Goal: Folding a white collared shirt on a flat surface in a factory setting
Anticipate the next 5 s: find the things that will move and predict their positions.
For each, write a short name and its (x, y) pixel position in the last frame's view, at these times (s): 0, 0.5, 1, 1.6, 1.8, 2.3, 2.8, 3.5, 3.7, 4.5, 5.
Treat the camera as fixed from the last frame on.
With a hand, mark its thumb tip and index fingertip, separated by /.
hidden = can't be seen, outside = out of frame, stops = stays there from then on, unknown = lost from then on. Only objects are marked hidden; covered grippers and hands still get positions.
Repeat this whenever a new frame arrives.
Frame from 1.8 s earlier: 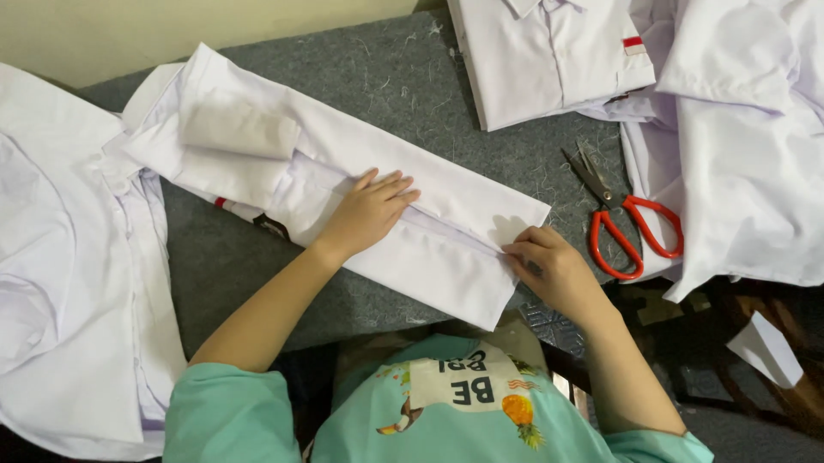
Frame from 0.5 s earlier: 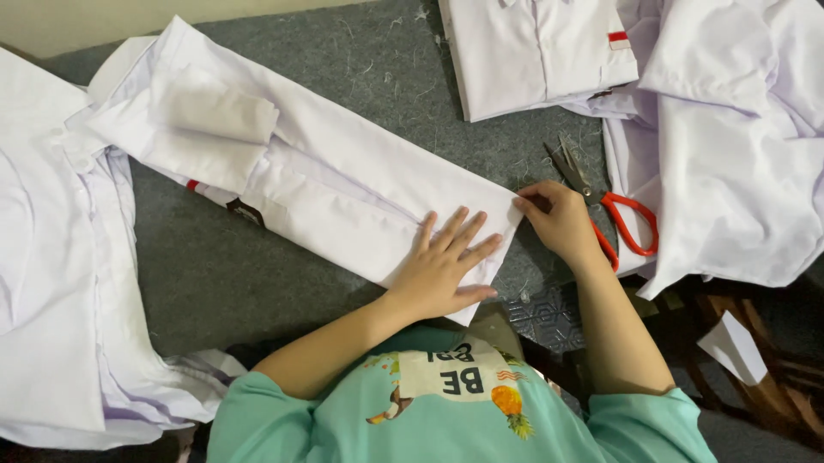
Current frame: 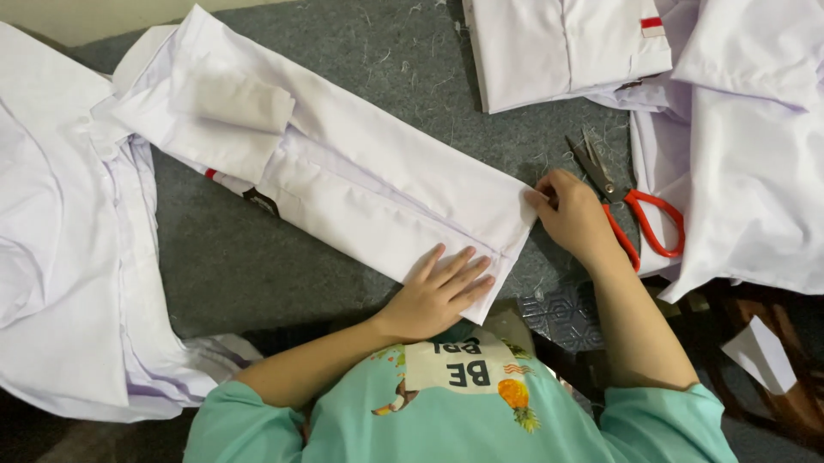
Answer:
white collared shirt with red patch: (322, 170) (330, 185) (312, 215) (309, 209) (306, 198) (311, 200) (313, 204) (304, 209) (302, 211) (300, 218) (303, 229)
left hand: (470, 303)/(497, 281) (455, 328)/(480, 308) (382, 400)/(411, 379) (314, 310)/(344, 309) (312, 288)/(334, 282) (340, 306)/(354, 309) (338, 312)/(343, 302) (348, 324)/(361, 304) (337, 326)/(358, 306) (322, 336)/(341, 311) (303, 379)/(318, 357)
right hand: (530, 195)/(539, 192) (549, 228)/(517, 221) (489, 305)/(465, 283) (433, 235)/(449, 249) (417, 230)/(420, 228) (434, 240)/(440, 236) (440, 250)/(442, 237) (416, 318)/(387, 271) (416, 304)/(388, 269) (431, 264)/(400, 254) (437, 314)/(421, 310)

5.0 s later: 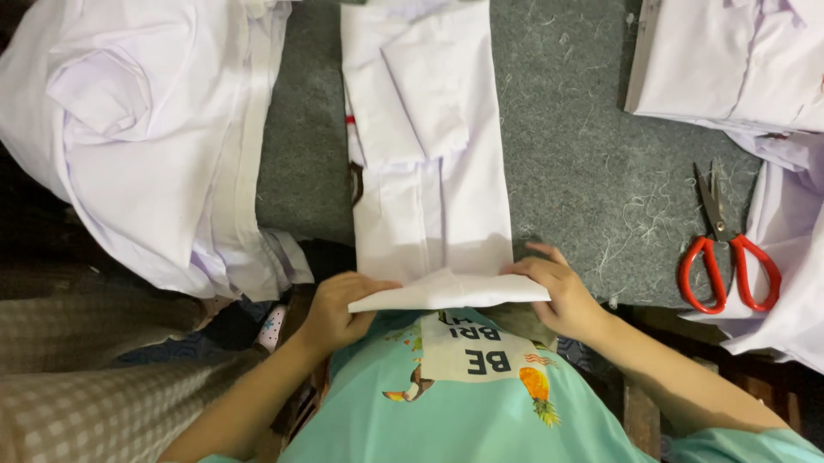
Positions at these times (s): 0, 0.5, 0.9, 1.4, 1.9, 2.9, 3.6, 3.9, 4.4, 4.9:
white collared shirt with red patch: (427, 157) (439, 87) (432, 100) (433, 103) (433, 102) (424, 123) (427, 152) (426, 154) (422, 156) (418, 153)
left hand: (382, 300)/(396, 286) (362, 17)/(354, 25) (376, 28)/(340, 26) (423, 5)/(424, 5) (419, 4)/outside (380, 42)/(364, 57) (351, 117)/(332, 134) (347, 122)/(331, 136) (335, 134)/(321, 137) (387, 106)/(380, 67)
right hand: (526, 284)/(506, 276) (524, 48)/(524, 58) (496, 39)/(497, 36) (487, 41)/(489, 34) (487, 37)/(490, 28) (533, 165)/(549, 147) (494, 242)/(499, 224) (505, 246)/(505, 227) (450, 222)/(474, 175) (437, 135)/(484, 89)

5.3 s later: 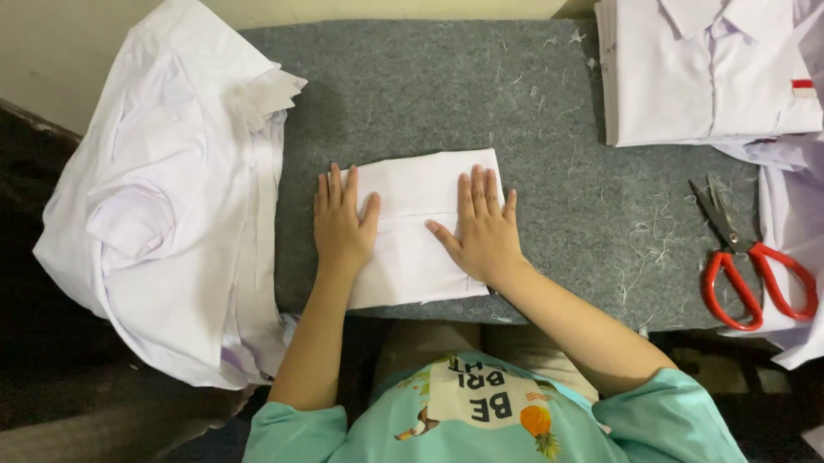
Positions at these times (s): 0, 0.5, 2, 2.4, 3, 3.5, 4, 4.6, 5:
white collared shirt with red patch: (415, 229) (421, 224) (421, 223) (419, 226) (417, 227) (416, 197) (475, 223) (481, 235) (481, 233)
left hand: (376, 200)/(353, 170) (357, 225)/(328, 232) (343, 216)/(336, 231) (357, 232)/(328, 245) (350, 235)/(344, 249) (409, 180)/(408, 172) (402, 233)/(383, 211) (417, 302)/(402, 296) (413, 323)/(407, 321)
right hand: (427, 227)/(465, 179) (382, 259)/(409, 207) (381, 342)/(384, 361) (383, 341)/(382, 271) (468, 318)/(480, 259) (441, 266)/(478, 206) (557, 220)/(561, 200) (571, 299)/(568, 288) (558, 303)/(567, 287)

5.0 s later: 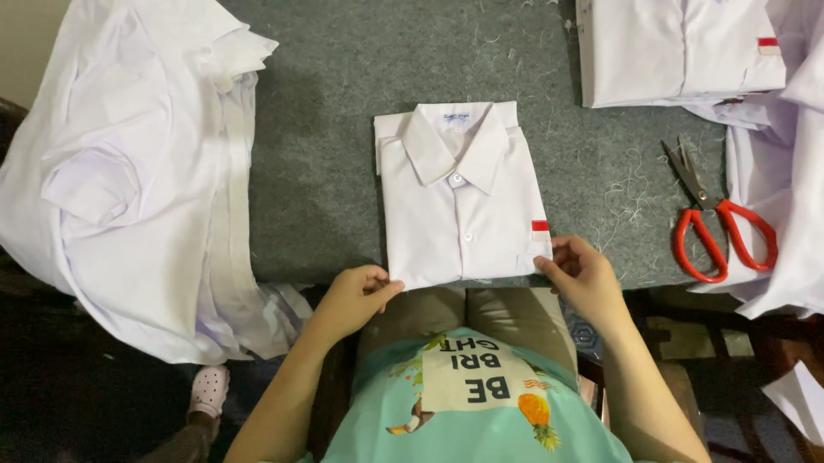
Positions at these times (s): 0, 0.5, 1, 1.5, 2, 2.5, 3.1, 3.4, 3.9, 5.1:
left hand: (397, 288)/(391, 287) (374, 170)/(370, 156) (378, 156)/(378, 160) (384, 165)/(384, 170) (404, 142)/(402, 125) (399, 136)/(406, 132) (396, 143)/(399, 139) (395, 141)/(395, 134) (390, 138)/(383, 144) (388, 147)/(388, 134)
right hand: (539, 263)/(547, 247) (530, 162)/(523, 157) (517, 152)/(521, 149) (523, 148)/(524, 147) (526, 121)/(520, 115) (516, 139)/(510, 134) (510, 134)/(509, 131) (516, 130)/(511, 126) (526, 129)/(529, 141) (521, 128)/(522, 128)

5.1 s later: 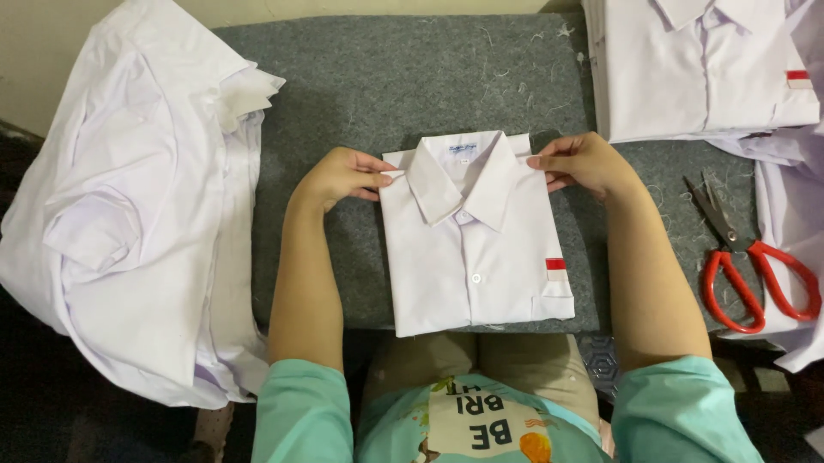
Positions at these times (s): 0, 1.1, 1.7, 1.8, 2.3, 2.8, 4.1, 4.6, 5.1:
left hand: (394, 183)/(394, 169) (498, 220)/(475, 160) (500, 221)/(473, 155) (499, 222)/(472, 157) (500, 223)/(472, 156) (422, 165)/(416, 151) (384, 158)/(387, 144) (395, 189)/(398, 180) (392, 180)/(393, 174)
right hand: (533, 163)/(533, 162) (484, 173)/(489, 134) (483, 175)/(504, 123) (502, 149)/(521, 116) (515, 126)/(516, 140) (503, 132)/(506, 144) (554, 137)/(560, 141) (526, 174)/(523, 158) (524, 171)/(526, 162)

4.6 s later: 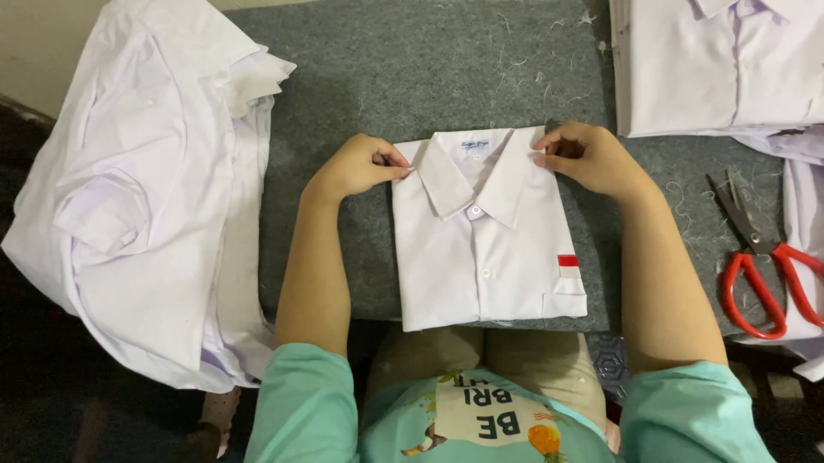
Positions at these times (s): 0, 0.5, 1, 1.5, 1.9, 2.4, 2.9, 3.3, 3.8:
white collared shirt with red patch: (485, 230) (486, 227) (486, 229) (486, 228) (484, 230) (481, 219) (483, 223) (499, 239) (768, 36)
left hand: (406, 179)/(410, 169) (403, 169)/(404, 164) (403, 170)/(395, 174) (405, 170)/(397, 180) (409, 184)/(398, 189) (396, 162)/(388, 165) (409, 177)/(409, 181) (418, 203)/(412, 191) outside/(607, 5)
right hand: (543, 166)/(540, 150) (540, 164)/(542, 155) (550, 167)/(552, 169) (548, 176)/(555, 180) (542, 186)/(551, 186) (542, 162)/(554, 162) (537, 205)/(547, 183) (554, 212)/(563, 179) outside

